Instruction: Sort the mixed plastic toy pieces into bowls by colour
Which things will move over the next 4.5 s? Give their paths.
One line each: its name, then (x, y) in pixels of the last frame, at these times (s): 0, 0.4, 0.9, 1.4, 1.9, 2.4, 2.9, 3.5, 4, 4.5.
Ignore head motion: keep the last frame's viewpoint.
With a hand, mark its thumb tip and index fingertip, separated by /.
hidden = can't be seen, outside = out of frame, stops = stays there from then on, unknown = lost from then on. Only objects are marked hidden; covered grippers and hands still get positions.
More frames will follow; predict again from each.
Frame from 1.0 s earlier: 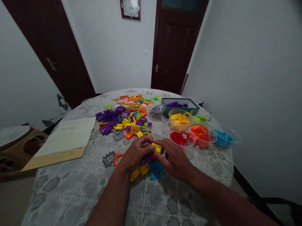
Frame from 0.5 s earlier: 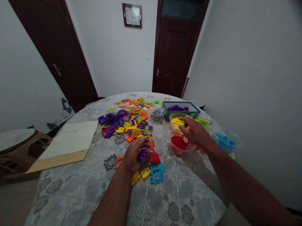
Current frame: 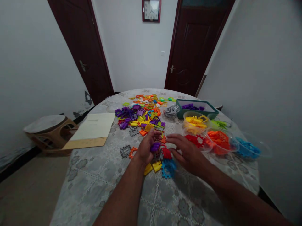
purple toy piece: (155, 147) (156, 149) (187, 134) hidden hidden hidden hidden hidden hidden hidden
red square toy piece: (167, 153) (167, 153) (167, 153) (167, 153) hidden hidden hidden hidden hidden (156, 131)
blue square frame toy piece: (168, 169) (168, 169) (168, 169) (168, 169) (167, 171) (168, 171) (167, 169) (159, 159) (154, 152) hidden
yellow ridged toy piece: (148, 169) (148, 169) (148, 169) (148, 169) (148, 169) (148, 169) (149, 161) (142, 147) hidden hidden
yellow ridged toy piece: (157, 166) (157, 166) (157, 166) (157, 166) (157, 166) (157, 166) (159, 163) (152, 145) hidden hidden
orange square frame toy piece: (134, 153) (134, 153) (134, 153) (134, 153) (134, 153) (134, 153) (148, 147) (145, 139) hidden hidden
left hand: (152, 127)/(160, 134) (153, 127)/(163, 133) (149, 126)/(156, 130) (146, 126)/(151, 130) (135, 126)/(142, 128) (143, 175)/(135, 143) (154, 171)/(150, 147) (151, 147)/(146, 137) (151, 136)/(148, 134) (154, 135)/(152, 131)
right hand: (171, 149)/(164, 141) (158, 153)/(154, 148) (189, 133)/(186, 132) (181, 137)/(178, 127) (163, 181)/(165, 152) (164, 177)/(164, 151) (162, 171)/(162, 149) (152, 146)/(152, 134) (156, 134)/(152, 132) (157, 131)/(154, 129)

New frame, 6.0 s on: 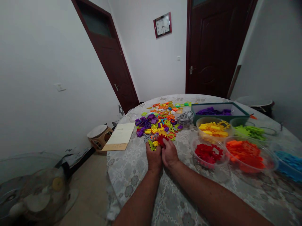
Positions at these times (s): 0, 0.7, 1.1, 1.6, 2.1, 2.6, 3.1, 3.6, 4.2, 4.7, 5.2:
red square toy piece: (162, 141) (162, 140) (170, 139) (167, 141) (167, 141) (169, 138) (189, 142) (213, 146) stops
blue window toy piece: hidden (155, 154) (154, 154) (161, 168) (161, 168) (161, 168) (161, 168) (158, 169) (178, 151) (281, 149) (260, 155)
blue square frame toy piece: hidden hidden (150, 150) (151, 150) (153, 152) (154, 152) (154, 152) (153, 151) (154, 149) (155, 149) (156, 152)
yellow ridged toy piece: hidden (149, 141) (146, 141) (145, 140) (145, 141) (139, 151) stops
left hand: (160, 145)/(154, 141) (153, 146)/(152, 141) (150, 145)/(149, 139) (150, 144)/(150, 139) (150, 142)/(150, 140) (149, 141)/(149, 141) (149, 140)/(149, 141) (148, 140)/(148, 140) (150, 138)/(150, 137) (152, 138)/(152, 136) (152, 139)/(152, 139)
right hand: (163, 139)/(162, 137) (163, 138)/(161, 137) (169, 137)/(170, 137) (166, 138)/(166, 140) (165, 139)/(165, 138) (166, 137)/(166, 135) (203, 139)/(200, 132) (159, 175)/(155, 165) (176, 155)/(174, 142) (282, 143)/(287, 131) (164, 164)/(156, 153)

